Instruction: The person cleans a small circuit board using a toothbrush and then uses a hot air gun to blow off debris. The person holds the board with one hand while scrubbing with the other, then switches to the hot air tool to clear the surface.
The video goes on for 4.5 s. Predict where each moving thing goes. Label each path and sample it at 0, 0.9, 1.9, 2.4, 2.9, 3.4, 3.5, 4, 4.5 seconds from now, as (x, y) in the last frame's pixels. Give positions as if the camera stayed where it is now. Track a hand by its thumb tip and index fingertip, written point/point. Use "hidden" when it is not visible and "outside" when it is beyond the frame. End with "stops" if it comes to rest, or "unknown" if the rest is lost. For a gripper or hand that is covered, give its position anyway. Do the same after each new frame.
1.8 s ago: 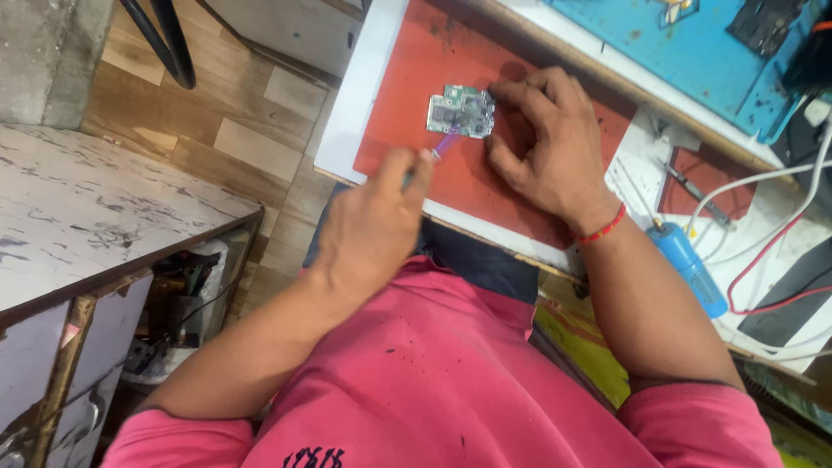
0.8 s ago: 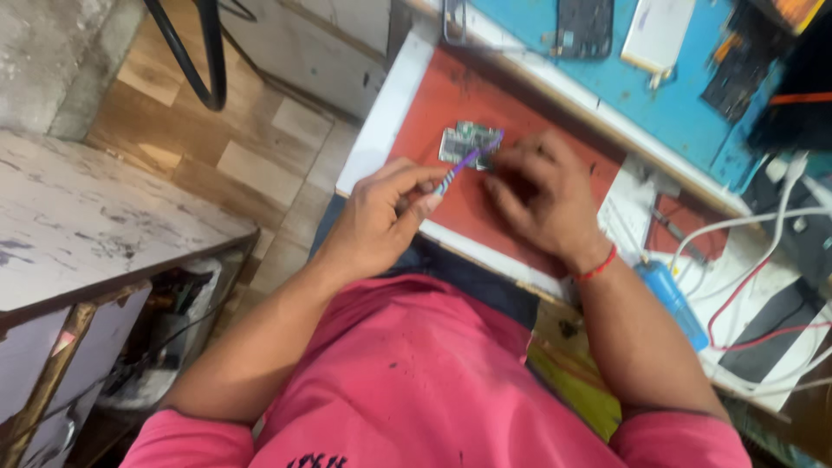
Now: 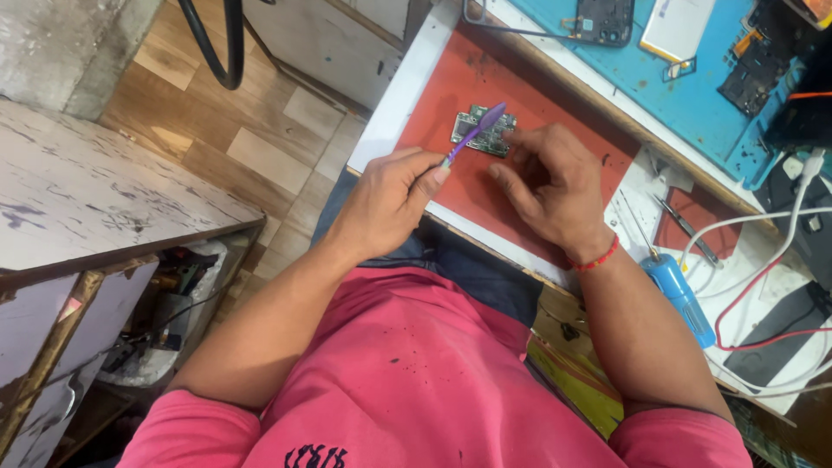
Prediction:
purple toothbrush: (454, 153) (486, 139) (490, 147) (529, 124) (520, 144) (479, 166) (491, 160) (507, 140) (494, 173)
small green circuit board: (482, 131) (482, 131) (482, 131) (482, 131) (474, 131) (483, 135) (483, 138) (492, 136) (505, 132)
left hand: (444, 173)/(445, 169) (475, 161)/(505, 168) (431, 104)/(453, 108) (451, 172)/(453, 124) (458, 163)/(452, 128) (458, 162)/(454, 129) (455, 163)/(447, 133) (458, 168)/(453, 131) (459, 171)/(463, 121)
right hand: (495, 171)/(507, 140) (481, 195)/(489, 165) (510, 188)/(500, 151) (549, 170)/(543, 125) (528, 203)/(518, 147) (512, 227)/(488, 177) (520, 219)/(499, 174) (526, 200)/(514, 153) (527, 233)/(507, 178)

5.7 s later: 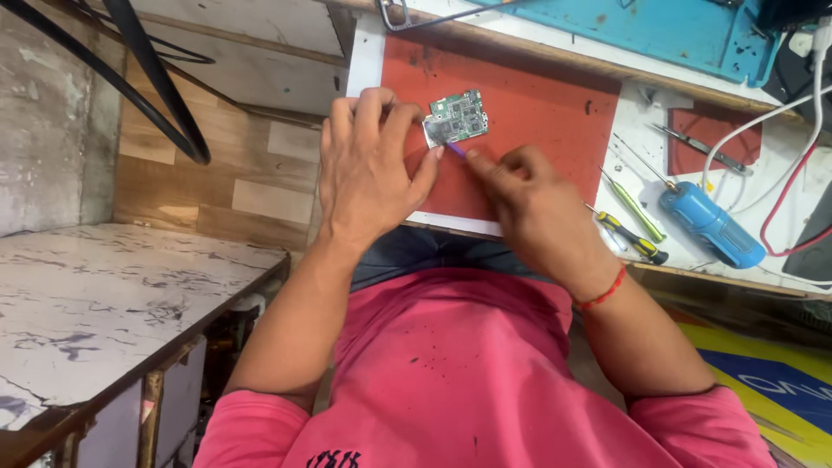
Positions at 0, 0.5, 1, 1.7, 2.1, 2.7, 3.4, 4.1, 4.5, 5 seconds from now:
purple toothbrush: (459, 151) (473, 130) (447, 139) (465, 142) (460, 139) (475, 113) (459, 145) (473, 142) (483, 138) (471, 137)
small green circuit board: (456, 118) (450, 116) (449, 124) (452, 125) (451, 124) (452, 121) (455, 126) (456, 132) (458, 136) (450, 134)
left hand: (435, 153)/(417, 116) (429, 153)/(411, 115) (433, 158)/(409, 113) (433, 155)/(425, 120) (433, 152)/(423, 121) (434, 154)/(414, 111) (431, 155)/(423, 120) (429, 166)/(424, 128) (431, 174)/(424, 135) (422, 165)/(411, 131)
right hand: (498, 192)/(472, 156) (502, 179)/(480, 140) (487, 191)/(462, 151) (509, 187)/(473, 147) (507, 187)/(474, 148) (507, 162)/(483, 126) (501, 186)/(466, 147) (510, 198)/(477, 155) (516, 190)/(494, 143) (505, 197)/(481, 130)

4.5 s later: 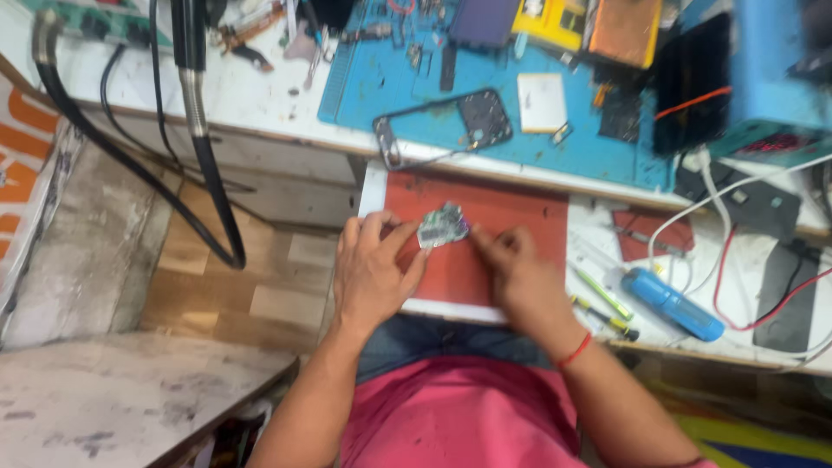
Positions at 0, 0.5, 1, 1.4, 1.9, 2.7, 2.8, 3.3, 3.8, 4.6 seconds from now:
purple toothbrush: (465, 226) (456, 226) (429, 245) (428, 239) (431, 225) (430, 218) (436, 219) (459, 215) (454, 215) (438, 238)
small green circuit board: (442, 226) (435, 225) (435, 226) (436, 218) (435, 209) (433, 215) (433, 217) stops
left hand: (425, 257)/(417, 227) (417, 250)/(407, 225) (416, 251)/(408, 224) (417, 243)/(405, 217) (417, 240)/(407, 212) (417, 240)/(404, 211) (416, 235)/(402, 207) (421, 243)/(406, 220) (417, 245)/(405, 229) (417, 239)/(405, 219)
right hand: (498, 265)/(474, 230) (489, 272)/(462, 221) (479, 280)/(447, 238) (483, 267)/(447, 228) (475, 258)/(445, 227) (470, 251)/(442, 222) (463, 243)/(441, 218) (490, 249)/(465, 224) (486, 254)/(460, 226) (483, 257)/(452, 230)

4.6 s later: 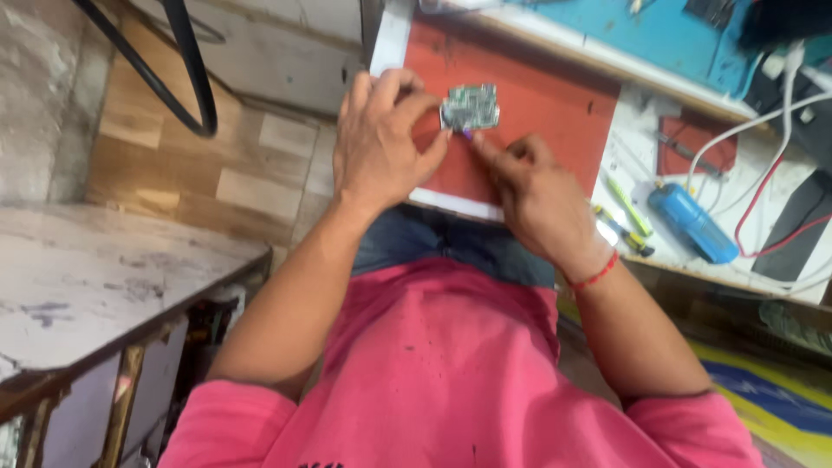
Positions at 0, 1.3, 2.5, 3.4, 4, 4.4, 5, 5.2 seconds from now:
purple toothbrush: (467, 133) (503, 97) (505, 166) (489, 128) (468, 114) (492, 112) (468, 138) (463, 145)
small green circuit board: (469, 108) (469, 101) (472, 95) (465, 108) (469, 108) (465, 111) (473, 116) (472, 126)
left hand: (444, 128)/(434, 99) (445, 129)/(438, 100) (460, 126)/(448, 108) (455, 138)/(446, 99) (445, 133)/(434, 97) (441, 138)/(433, 103) (449, 142)/(440, 106) (446, 154)/(435, 122)
right hand: (516, 163)/(487, 123) (522, 154)/(504, 115) (532, 196)/(512, 164) (523, 168)/(500, 125) (504, 163)/(481, 127) (521, 165)/(494, 119) (504, 184)/(477, 136) (507, 188)/(479, 136)

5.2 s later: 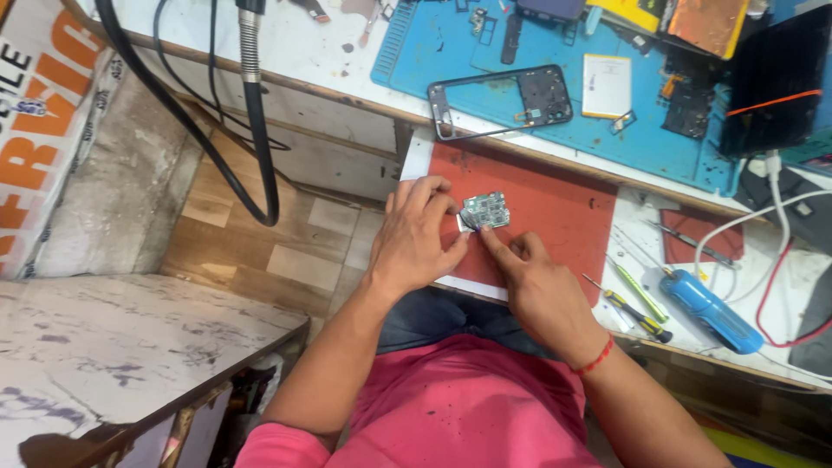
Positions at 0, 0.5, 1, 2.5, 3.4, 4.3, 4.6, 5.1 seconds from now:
purple toothbrush: (477, 226) (485, 226) (490, 224) (483, 216) (480, 217) (480, 225) (500, 202) (506, 200)
right hand: (517, 263)/(491, 219) (530, 275)/(497, 230) (528, 264)/(500, 222) (506, 249)/(486, 212) (517, 254)/(490, 219) (512, 257)/(490, 225) (527, 241)/(504, 207) (531, 244)/(516, 206)

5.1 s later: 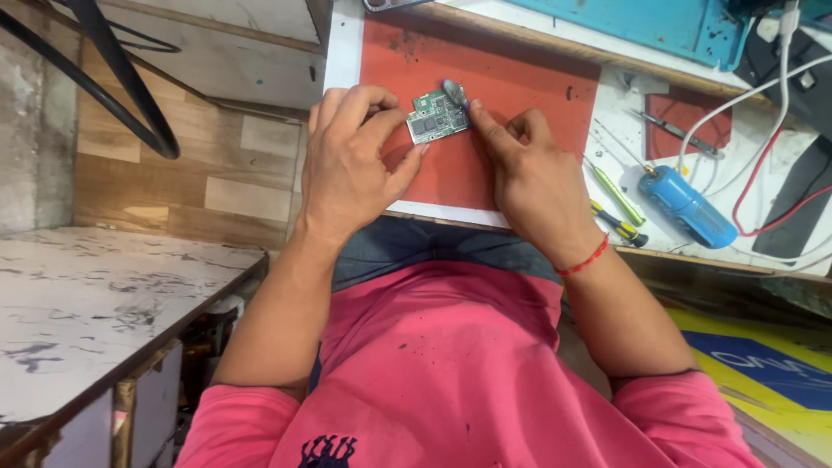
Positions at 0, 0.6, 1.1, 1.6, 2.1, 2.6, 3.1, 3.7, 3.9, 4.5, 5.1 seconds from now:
purple toothbrush: (465, 104) (440, 127) (443, 140) (454, 117) (452, 80) (449, 122) (487, 160) (498, 149) (495, 156) (465, 124) (443, 129)
small green circuit board: (438, 116) (446, 105) (448, 112) (437, 110) (432, 103) (433, 109) (411, 112) (418, 149) (401, 154) (434, 122) (422, 121)
left hand: (419, 148)/(408, 117) (420, 145)/(407, 107) (430, 137)/(413, 90) (417, 134)/(402, 109) (413, 133)/(399, 121) (411, 126)/(405, 81) (410, 127)/(395, 93) (392, 167)/(434, 128) (391, 175)/(402, 124) (427, 152)/(402, 113) (417, 153)/(395, 116)
right hand: (498, 158)/(478, 110) (489, 171)/(454, 128) (475, 161)/(440, 112) (503, 161)/(464, 120) (494, 135)/(465, 95) (482, 160)/(454, 125) (502, 188)/(492, 152) (513, 182)/(502, 145) (508, 184)/(499, 148) (491, 165)/(468, 124) (492, 175)/(449, 130)

